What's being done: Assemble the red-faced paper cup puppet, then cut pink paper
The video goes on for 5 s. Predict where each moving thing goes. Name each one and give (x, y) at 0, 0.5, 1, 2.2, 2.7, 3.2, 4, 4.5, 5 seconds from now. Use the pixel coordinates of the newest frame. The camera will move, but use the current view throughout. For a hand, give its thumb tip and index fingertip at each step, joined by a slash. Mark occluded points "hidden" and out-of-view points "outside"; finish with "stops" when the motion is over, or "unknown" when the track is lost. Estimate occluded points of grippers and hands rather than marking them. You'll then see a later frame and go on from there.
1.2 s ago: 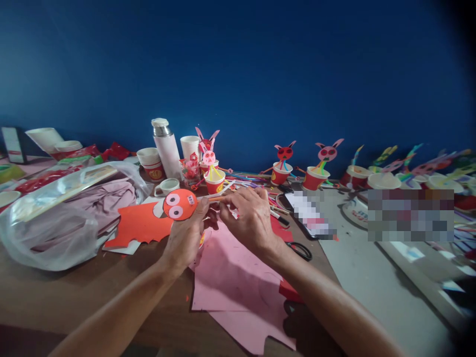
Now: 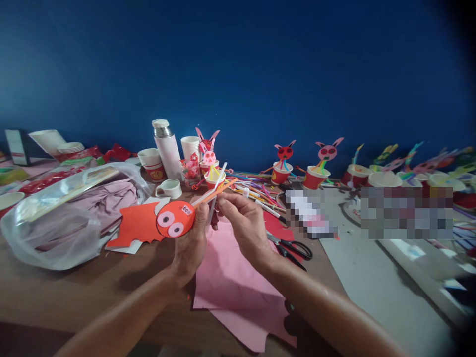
red paper puppet face on straws: (176, 219) (183, 210) (196, 205) (196, 195) (186, 186) (189, 186) (214, 182) (207, 190) (196, 200)
red paper cup with white inside: (197, 239) (197, 239) (197, 239) (197, 239) (197, 239) (197, 239) (197, 239) (187, 230) (196, 238)
left hand: (205, 203)/(214, 214) (208, 196)/(223, 194) (210, 199)/(229, 199) (212, 204)/(213, 207) (205, 199)/(205, 204) (199, 210)/(200, 213) (170, 200)/(175, 195) (191, 245)/(192, 215) (198, 251)/(196, 222)
right hand: (221, 202)/(214, 202) (219, 200)/(218, 200) (231, 196)/(227, 200) (222, 211)/(217, 207) (222, 217)/(215, 209) (223, 200)/(217, 206) (215, 215)/(217, 219) (213, 219)/(216, 225) (212, 225)/(219, 234)

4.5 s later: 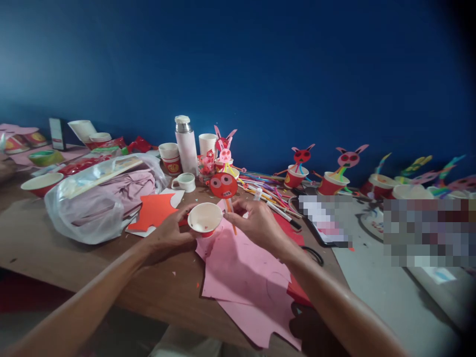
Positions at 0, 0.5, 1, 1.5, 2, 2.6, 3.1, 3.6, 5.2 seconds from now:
red paper puppet face on straws: (224, 185) (214, 193) (204, 205) (237, 173) (228, 193) (216, 204) (203, 223) (197, 210) (208, 213)
red paper cup with white inside: (205, 220) (212, 229) (214, 231) (216, 234) (215, 237) (216, 240) (218, 247) (219, 246) (223, 250)
right hand: (228, 213)/(230, 219) (227, 219)/(233, 228) (225, 223)/(229, 231) (229, 211)/(229, 216) (229, 224)/(235, 230) (222, 230)/(233, 236) (213, 234)/(220, 239) (212, 234)/(221, 239) (234, 222)/(230, 221)

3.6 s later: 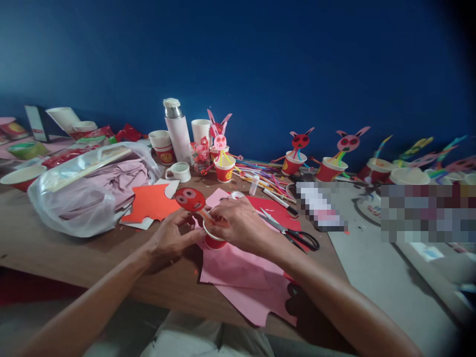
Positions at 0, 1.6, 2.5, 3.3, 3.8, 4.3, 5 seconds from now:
red paper puppet face on straws: (190, 199) (203, 203) (212, 208) (227, 212) (230, 213) (239, 211) (225, 206)
red paper cup with white inside: (214, 235) (217, 239) (217, 239) (217, 239) (217, 239) (217, 239) (226, 234)
left hand: (208, 228)/(209, 219) (214, 220)/(215, 221) (217, 222)/(221, 223) (221, 225)/(230, 222) (224, 226)/(233, 223) (229, 227)/(233, 230) (232, 219)/(232, 216)
right hand: (207, 223)/(217, 228) (230, 211)/(226, 210) (232, 218)/(230, 221) (239, 227)/(235, 232) (239, 230)/(240, 239) (242, 228)/(239, 232) (245, 242)/(230, 206)

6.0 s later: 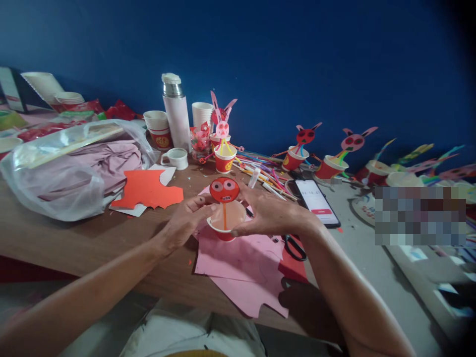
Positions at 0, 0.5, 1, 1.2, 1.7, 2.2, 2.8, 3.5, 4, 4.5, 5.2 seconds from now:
red paper puppet face on straws: (225, 189) (229, 179) (229, 163) (227, 166) (230, 174) (224, 184) (225, 182) (221, 179) (221, 181) (220, 181) (230, 184)
red paper cup with white inside: (226, 221) (228, 205) (224, 195) (222, 195) (221, 203) (220, 205) (218, 204) (220, 206) (222, 207) stops
left hand: (221, 205)/(225, 199) (224, 219)/(219, 179) (219, 202)/(221, 178) (218, 205)/(218, 179) (216, 218)/(219, 187) (216, 221)/(218, 188) (209, 209)/(218, 190) (203, 209)/(217, 194) (200, 212)/(214, 194) (202, 212)/(217, 193) (205, 211)/(220, 193)
right hand: (233, 236)/(220, 190) (235, 220)/(228, 175) (255, 173)/(252, 153) (247, 178)/(238, 170) (233, 176)/(228, 168) (232, 180)/(221, 177) (226, 193)/(222, 177) (227, 221)/(220, 189) (235, 223)/(225, 181) (240, 217)/(241, 219) (245, 219)/(236, 220)

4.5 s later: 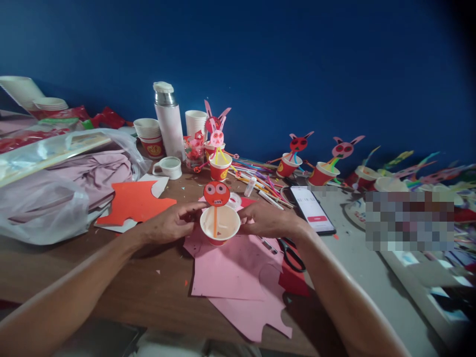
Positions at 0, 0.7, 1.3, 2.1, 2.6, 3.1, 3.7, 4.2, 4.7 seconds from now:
red paper puppet face on straws: (216, 193) (227, 197) (225, 194) (217, 184) (223, 182) (222, 182) (222, 182) (222, 181) (191, 157)
red paper cup with white inside: (219, 224) (219, 226) (218, 224) (215, 215) (216, 215) (215, 215) (215, 215) (216, 214) (189, 191)
left hand: (198, 227)/(214, 205) (201, 226)/(216, 205) (199, 228)/(214, 204) (199, 218)/(209, 196) (195, 223)/(210, 195) (194, 223)/(208, 196) (203, 221)/(203, 184) (221, 227)/(215, 184) (194, 197)/(175, 160)
right hand: (239, 230)/(239, 232) (243, 232)/(234, 233) (243, 229)/(236, 234) (239, 220)/(233, 225) (239, 220)/(233, 223) (241, 220)/(233, 220) (246, 211)/(239, 206) stops

